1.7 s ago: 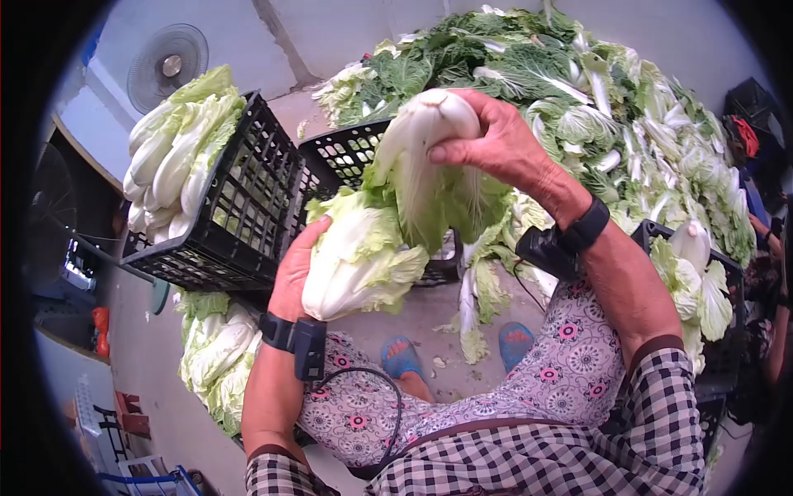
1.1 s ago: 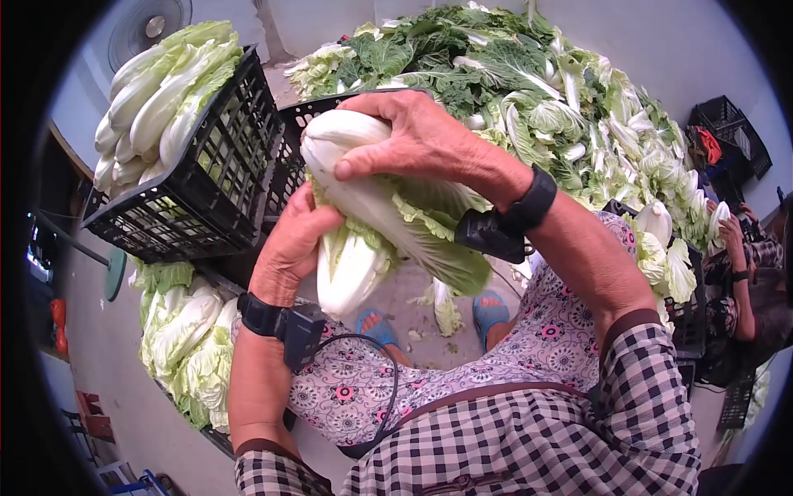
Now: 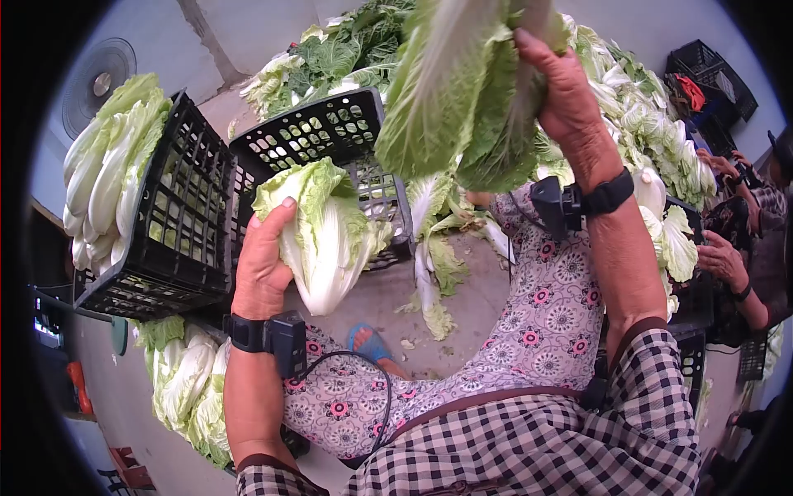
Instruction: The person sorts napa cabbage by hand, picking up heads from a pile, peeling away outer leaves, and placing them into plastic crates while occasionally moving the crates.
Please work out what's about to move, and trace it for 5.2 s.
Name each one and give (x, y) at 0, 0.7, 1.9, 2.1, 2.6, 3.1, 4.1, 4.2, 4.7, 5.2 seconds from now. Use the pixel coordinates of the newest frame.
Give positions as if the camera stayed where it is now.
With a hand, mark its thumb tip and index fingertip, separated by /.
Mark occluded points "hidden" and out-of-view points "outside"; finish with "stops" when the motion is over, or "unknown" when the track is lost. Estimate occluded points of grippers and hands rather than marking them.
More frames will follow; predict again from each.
napa cabbage with green outer leaves: (468, 87) (702, 230) (637, 257) stops
small pale napa cabbage: (322, 236) (356, 211) (358, 216) (371, 225) (432, 193) (378, 211) (641, 241) (640, 242) hidden hidden
left hand: (293, 202)/(300, 180) (319, 174)/(333, 161) (314, 176)/(335, 166) (325, 183)/(349, 172) (304, 187)/(322, 177) (361, 203)/(366, 174) (387, 239)/(406, 215) (385, 240)/(403, 216) (232, 198)/(247, 173) (90, 216)/(87, 223)
right hand: (520, 41)/(510, 22) (748, 238)/(736, 207) (604, 231)/(611, 164) (464, 278)/(417, 198) (445, 170)/(449, 124) (404, 253)/(420, 155) (664, 258)/(660, 256) (661, 262)/(657, 259) (587, 214)/(582, 195) (547, 197)/(536, 178)

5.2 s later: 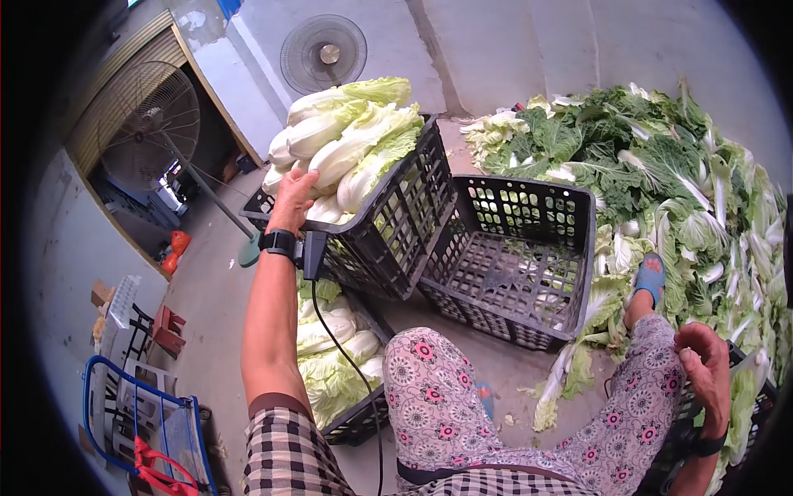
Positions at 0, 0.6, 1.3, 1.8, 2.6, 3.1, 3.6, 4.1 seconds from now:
pale napa cabbage: (353, 144) (362, 140) (364, 116) (606, 262) (759, 403) (739, 439) hidden (739, 430)
left hand: (316, 169)/(303, 169) (336, 152)/(332, 159) (340, 123)/(327, 108) (592, 256)/(581, 184) (454, 212)/(459, 177) (369, 204)/(354, 185) (362, 200)/(347, 181) (361, 201)/(347, 182)
right hand: (685, 353)/(685, 335) (672, 337)/(672, 325) (677, 348)/(676, 332) (671, 389)/(729, 282) unknown

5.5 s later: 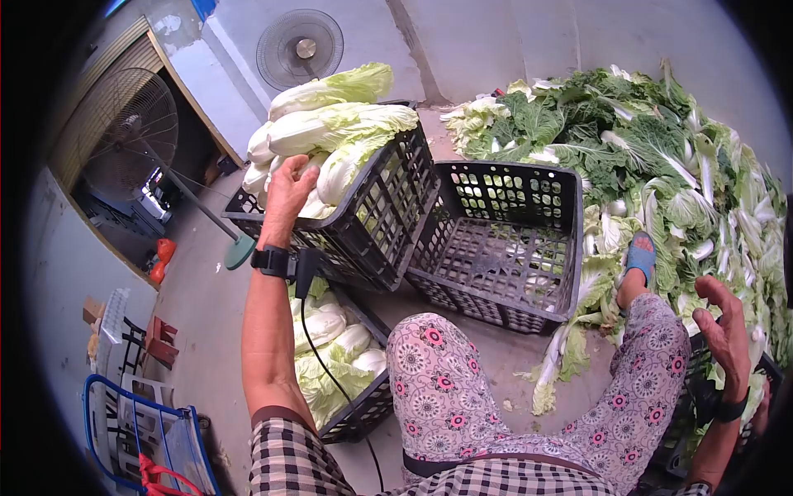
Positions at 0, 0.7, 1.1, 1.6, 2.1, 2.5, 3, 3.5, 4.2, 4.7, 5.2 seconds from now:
napa cabbage with frilly yellow-green leaves: (335, 128) (343, 124) (356, 118) (334, 113) (261, 80) (652, 279) (672, 294) (732, 333) (751, 418) (724, 401) (723, 406)
left hand: (316, 167)/(306, 157) (296, 155)/(283, 114) (310, 147)/(295, 107) (276, 129)/(248, 98) (186, 93)/(153, 66) (613, 294)/(671, 193) (654, 338)/(626, 209) (669, 367)/(662, 269) (565, 306)/(566, 280) (545, 316)/(547, 292) (498, 297)/(508, 278)
right hand: (697, 316)/(705, 280) (669, 273)/(674, 257) (683, 288)/(684, 271) (685, 298)/(683, 275) (687, 298)/(685, 264) (629, 356)/(690, 222) (673, 368)/(672, 260) (727, 366)/(740, 309) unknown

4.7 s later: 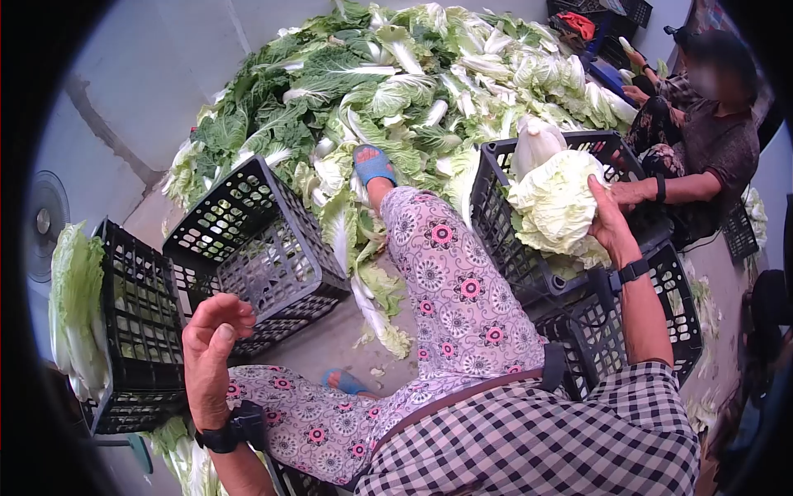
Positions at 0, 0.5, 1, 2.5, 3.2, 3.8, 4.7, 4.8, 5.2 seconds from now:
large white napa cabbage: (78, 304) (78, 304) (78, 304) (290, 274) (323, 215) (529, 166) (583, 205) (581, 200) (587, 205)
left hand: (229, 328)/(235, 299) (201, 341)/(206, 314) (86, 381)/(78, 368) (264, 348)/(162, 215) (326, 309)/(264, 216) (339, 327)/(327, 279) (317, 329)/(312, 287) (316, 330)/(311, 289) (203, 322)/(194, 288)
right hand: (590, 179)/(578, 180) (603, 181)/(595, 188) (506, 155)/(498, 132) (325, 342)/(298, 222) (372, 277)/(358, 166) (566, 165)/(548, 136) (599, 182)/(604, 183) (598, 185)/(597, 189) (601, 156)/(604, 147)

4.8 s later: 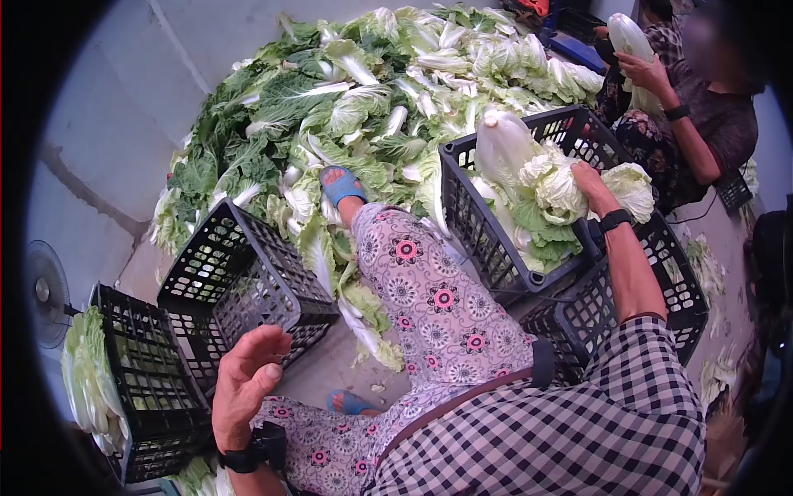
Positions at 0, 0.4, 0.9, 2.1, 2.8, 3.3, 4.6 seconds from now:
empty black plastic crate: (244, 291) (244, 291) (244, 291) (244, 291) (244, 291) (244, 291) (235, 310)
black crate full of cabbages: (136, 382) (136, 382) (136, 382) (143, 412) (141, 412) (137, 396) (134, 391)
left hand: (281, 371)/(276, 331) (189, 374)/(178, 344) (142, 418)/(119, 414) (136, 421)/(122, 416) (140, 424)/(124, 419) (136, 415)/(129, 419) (106, 423)/(112, 438)
right hand: (570, 165)/(570, 168) (565, 134)/(566, 124) (432, 184)/(427, 170) (374, 230)/(374, 199) (284, 276)/(289, 204) (310, 218)/(309, 207) (261, 259)/(270, 259)

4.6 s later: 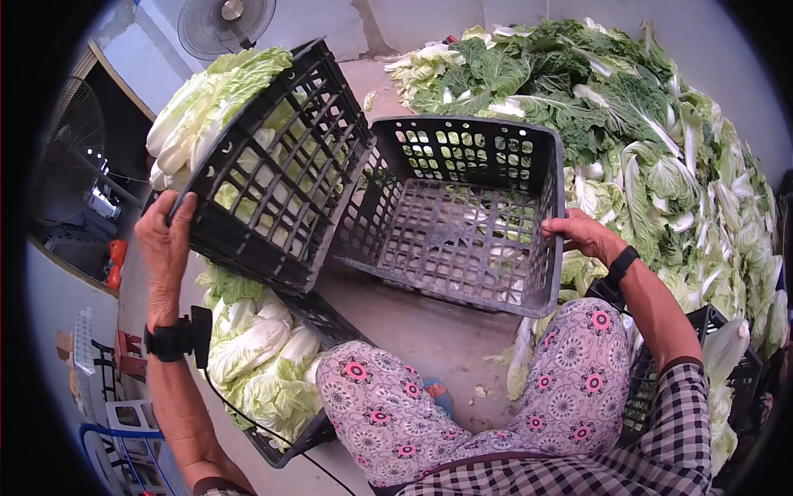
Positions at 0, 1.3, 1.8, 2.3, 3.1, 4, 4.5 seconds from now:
empty black plastic crate: (452, 217) (567, 64) (574, 74) stops
black crate full of cabbages: (263, 174) (267, 164) (268, 162) (262, 178) (252, 158) (256, 167) (179, 187)
left hand: (189, 193)/(179, 210) (181, 206)/(174, 211) (176, 217)/(170, 205) (185, 213)/(180, 195) (187, 210)/(179, 216) (209, 204)/(197, 201) (234, 214)/(215, 224)
right hand: (544, 223)/(545, 229) (624, 138)/(644, 105) unknown

